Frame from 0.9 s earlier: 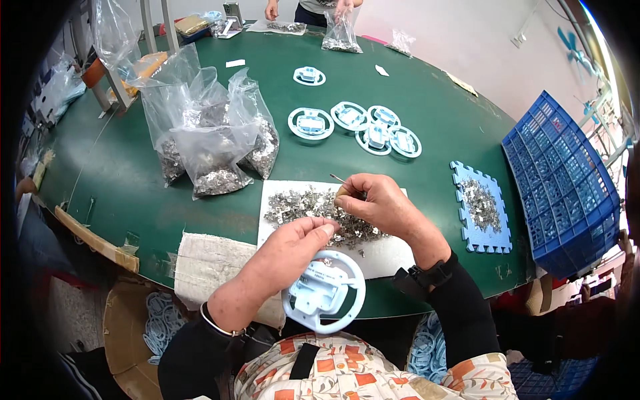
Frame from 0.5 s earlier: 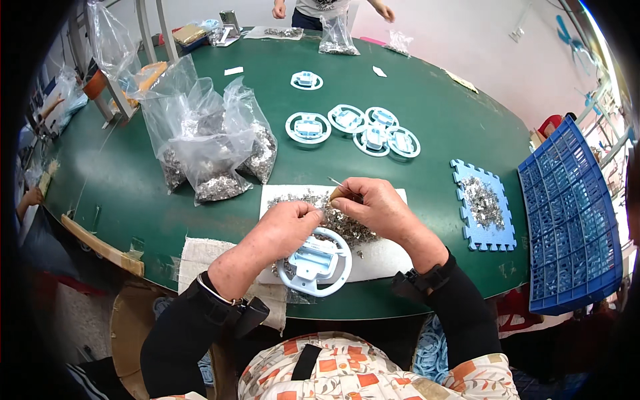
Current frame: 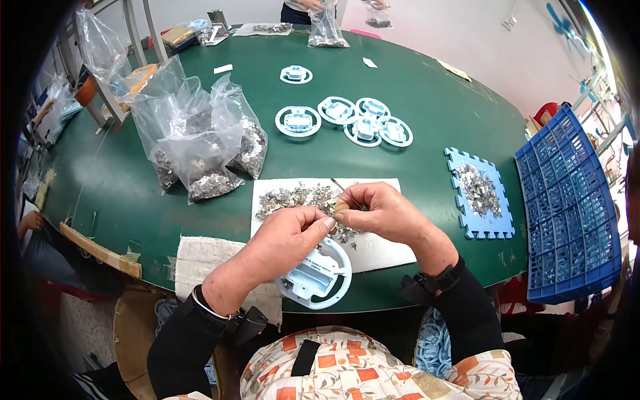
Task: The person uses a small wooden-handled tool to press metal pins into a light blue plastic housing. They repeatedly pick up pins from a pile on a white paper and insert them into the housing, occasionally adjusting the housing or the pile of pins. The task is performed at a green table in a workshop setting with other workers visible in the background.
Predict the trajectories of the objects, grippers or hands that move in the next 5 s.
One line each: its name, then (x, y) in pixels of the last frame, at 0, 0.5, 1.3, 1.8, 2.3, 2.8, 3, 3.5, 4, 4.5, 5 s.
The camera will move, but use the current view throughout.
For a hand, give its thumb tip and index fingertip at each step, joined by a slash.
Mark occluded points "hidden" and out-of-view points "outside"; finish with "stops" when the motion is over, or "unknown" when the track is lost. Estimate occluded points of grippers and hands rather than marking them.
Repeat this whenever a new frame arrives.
light blue plastic wheel-shaped housing: (313, 273) (323, 295) (316, 285) (285, 285) (290, 284) (305, 285) (310, 293) (308, 285) (314, 300) (343, 291) (345, 278)
small thin pick tool: (341, 187) (372, 223) (409, 272) (444, 289) (443, 274) (440, 257) (351, 183) (340, 200) (361, 219) (383, 239) (407, 263)
small metal pin clip: (332, 216) (353, 247) (396, 299) (426, 309) hidden hidden hidden hidden hidden hidden hidden
small metal pin clip: hidden hidden hidden hidden hidden hidden hidden hidden (334, 239) (350, 242) (377, 267)
left hand: (330, 224)/(327, 233) (342, 245)/(342, 258) (326, 240)/(326, 258) (274, 233)/(281, 245) (269, 239)/(279, 247) (283, 259)/(292, 255) (292, 267)/(302, 262) (299, 233)/(317, 244) (321, 242)/(335, 250) (344, 244)/(347, 248) (335, 242)/(348, 242)
right hand: (340, 217)/(340, 220) (362, 243)/(361, 247) (405, 293)/(404, 295) (433, 306)/(433, 310) (433, 301)/(435, 296) (429, 261)/(431, 258) (351, 191)/(349, 184) (328, 207)/(326, 201) (348, 241)/(342, 233) (357, 245)/(354, 240) (386, 271)/(387, 268)

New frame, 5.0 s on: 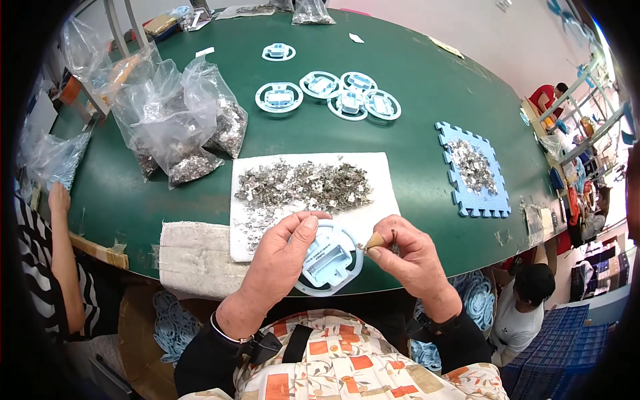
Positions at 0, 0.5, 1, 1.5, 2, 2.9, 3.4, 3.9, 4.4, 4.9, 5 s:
light blue plastic wheel-shaped housing: (327, 259) (332, 259) (333, 265) (335, 264) (338, 262) (358, 255) (363, 259) (374, 258) (380, 252) (379, 257) (376, 256)
small thin pick tool: (394, 242) (364, 245) (356, 249) (370, 239) (379, 233) hidden hidden hidden hidden hidden hidden
bunch of clear plastic bags of metal pins: (170, 128) (170, 128) (170, 128) (170, 128) (170, 128) (143, 141) (189, 118) (213, 108) (221, 106) (202, 109) (195, 111)
left hand: (314, 220)/(330, 221) (320, 232)/(331, 222) (322, 236)/(330, 226) (321, 238)/(330, 229) (325, 237)/(332, 225) (186, 159)/(157, 150) (205, 159)/(181, 146) (212, 141)/(191, 114) (236, 105)/(184, 73) (205, 92)/(194, 79) (204, 99)/(179, 78)
right hand: (371, 251)/(372, 248) (360, 256)/(364, 250) (361, 260)/(366, 256) (359, 252)/(365, 251) (357, 249)/(366, 244) (386, 237)/(384, 242) (393, 241)/(390, 245) (403, 242)/(398, 245) (406, 232)/(405, 237) (406, 239)/(403, 243) (406, 237)/(402, 241)

